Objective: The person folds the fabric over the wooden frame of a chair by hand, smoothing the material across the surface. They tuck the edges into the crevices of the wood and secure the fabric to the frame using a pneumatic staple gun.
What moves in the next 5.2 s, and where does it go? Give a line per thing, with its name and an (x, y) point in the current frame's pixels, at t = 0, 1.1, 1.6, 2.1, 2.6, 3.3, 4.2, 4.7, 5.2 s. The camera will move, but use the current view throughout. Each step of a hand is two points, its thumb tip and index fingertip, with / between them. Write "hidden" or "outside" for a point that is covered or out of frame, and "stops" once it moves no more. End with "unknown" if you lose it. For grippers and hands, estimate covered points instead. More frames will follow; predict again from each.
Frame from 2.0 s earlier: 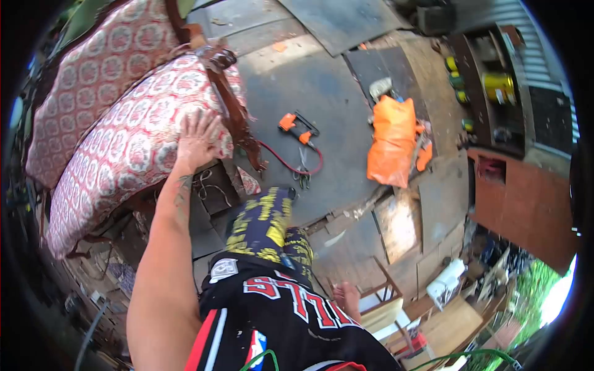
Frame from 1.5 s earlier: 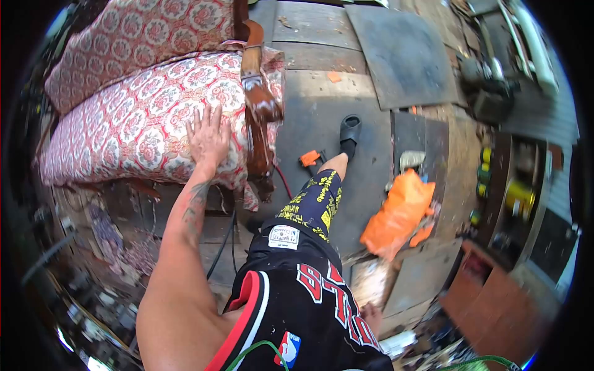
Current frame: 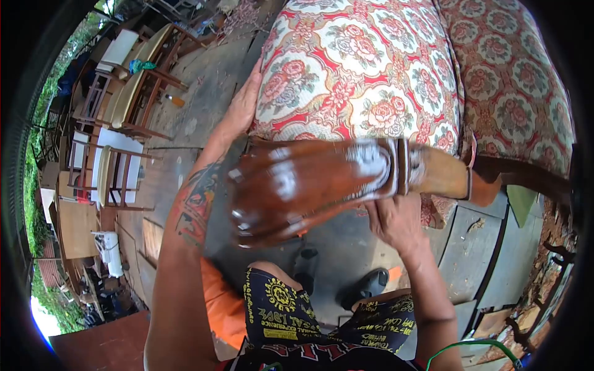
red and cream floral upholstery fabric: (357, 88) (390, 124) (416, 123) (424, 122) (412, 107) (392, 104) (400, 116) (407, 110) (402, 82)
left hand: (254, 76)/(259, 64) (268, 175)/(257, 166) (278, 182)/(274, 175) (278, 181)/(264, 175) (270, 172)/(267, 169) (266, 172)/(264, 175) (268, 176)/(270, 176) (285, 179)/(275, 176) (274, 173)/(271, 173)
right hand: (364, 204)/(369, 185) (302, 167)/(316, 132) (299, 167)/(317, 132) (311, 173)/(315, 156) (324, 174)/(330, 156) (309, 149)/(319, 103) (298, 154)/(317, 107) (293, 162)/(304, 132) (308, 187)/(309, 167)

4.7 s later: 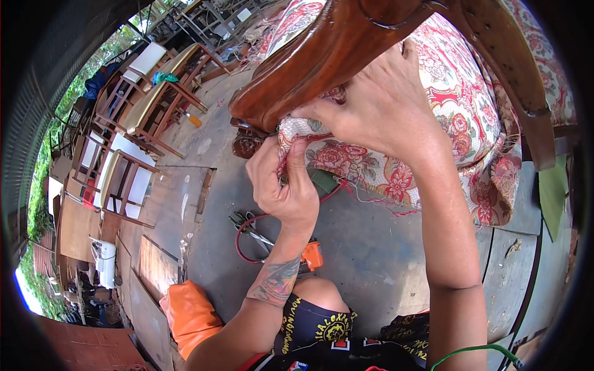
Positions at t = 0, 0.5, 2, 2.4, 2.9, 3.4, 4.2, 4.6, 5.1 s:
red and cream floral upholstery fabric: (436, 107) (417, 74) (364, 91) stops
left hand: (295, 142)/(282, 137) (281, 136)/(277, 140) (281, 154)/(275, 144) (289, 159)/(273, 146) (288, 155)/(274, 143) (283, 147)/(278, 143) (285, 146)/(281, 136) (279, 140)/(275, 139) (282, 140)/(275, 139)
right hand: (308, 101)/(323, 59) (330, 142)/(332, 102) (314, 142)/(289, 112) (314, 143)/(289, 112) (307, 145)/(288, 121) (311, 141)/(289, 121) (306, 148)/(289, 121) (310, 151)/(285, 124) (311, 144)/(287, 119)

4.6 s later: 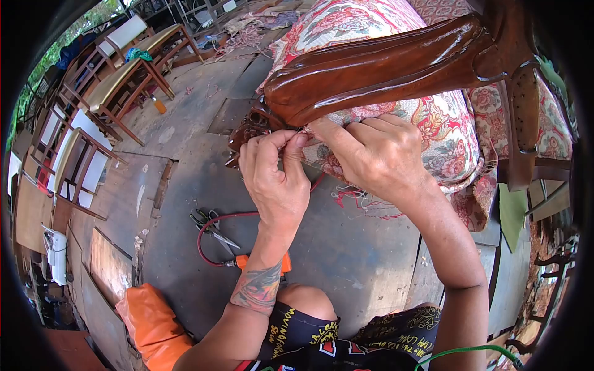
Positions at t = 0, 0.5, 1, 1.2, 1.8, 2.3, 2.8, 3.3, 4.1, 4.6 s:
red and cream floral upholstery fabric: (399, 108) (398, 108) (396, 108) (392, 107) (397, 108) (396, 108) (380, 110) (376, 113) (375, 113) (371, 113)
left hand: (297, 136)/(292, 134) (298, 136)/(291, 134) (292, 137)/(291, 132) (298, 137)/(299, 135) (296, 133)/(290, 131) (294, 133)/(290, 133) (305, 145)/(290, 135) (305, 149)/(284, 145) (304, 148)/(288, 135) (323, 153)/(312, 142)
right hand: (332, 152)/(321, 120) (336, 146)/(325, 115) (340, 139)/(326, 113) (342, 140)/(326, 114) (340, 143)/(324, 113) (334, 141)/(324, 114) (334, 137)/(320, 110) (335, 127)/(323, 113) (342, 129)/(316, 108) (333, 127)/(320, 111)

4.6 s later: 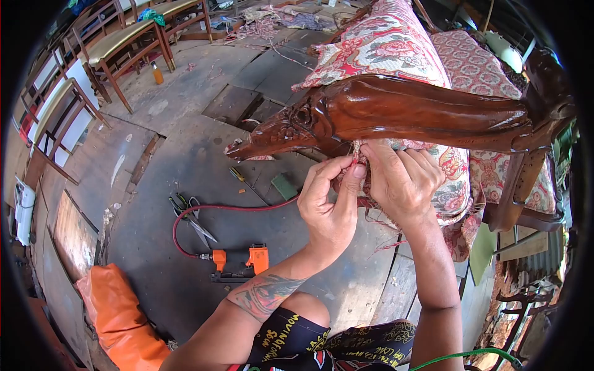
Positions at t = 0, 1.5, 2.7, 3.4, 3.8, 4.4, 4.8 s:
red and cream floral upholstery fabric: (413, 146) (418, 145) (415, 145) (413, 146) (408, 145) (382, 185) (411, 146)
left hand: (357, 169)/(349, 157) (334, 148)/(328, 151) (354, 158)/(346, 143) (366, 169)/(364, 154) (366, 174)/(357, 159) (354, 159)/(346, 153) (349, 154)/(343, 150)
right hand: (374, 147)/(372, 131) (375, 162)/(365, 134) (371, 150)/(369, 138) (381, 152)/(373, 143) (388, 155)/(365, 140) (382, 152)/(377, 143) (386, 155)/(368, 135)

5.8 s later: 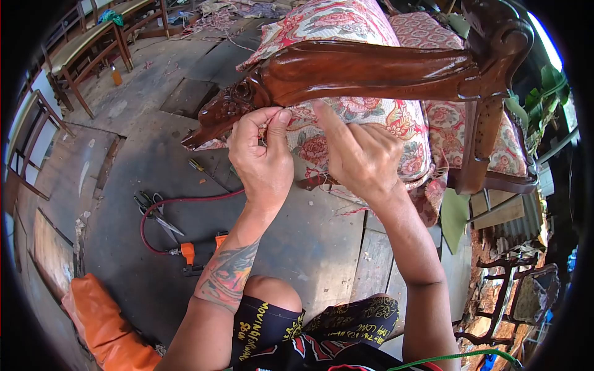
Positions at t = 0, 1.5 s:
red and cream floral upholstery fabric: (357, 109) (383, 109)
left hand: (286, 116)/(279, 115) (311, 126)/(311, 113)

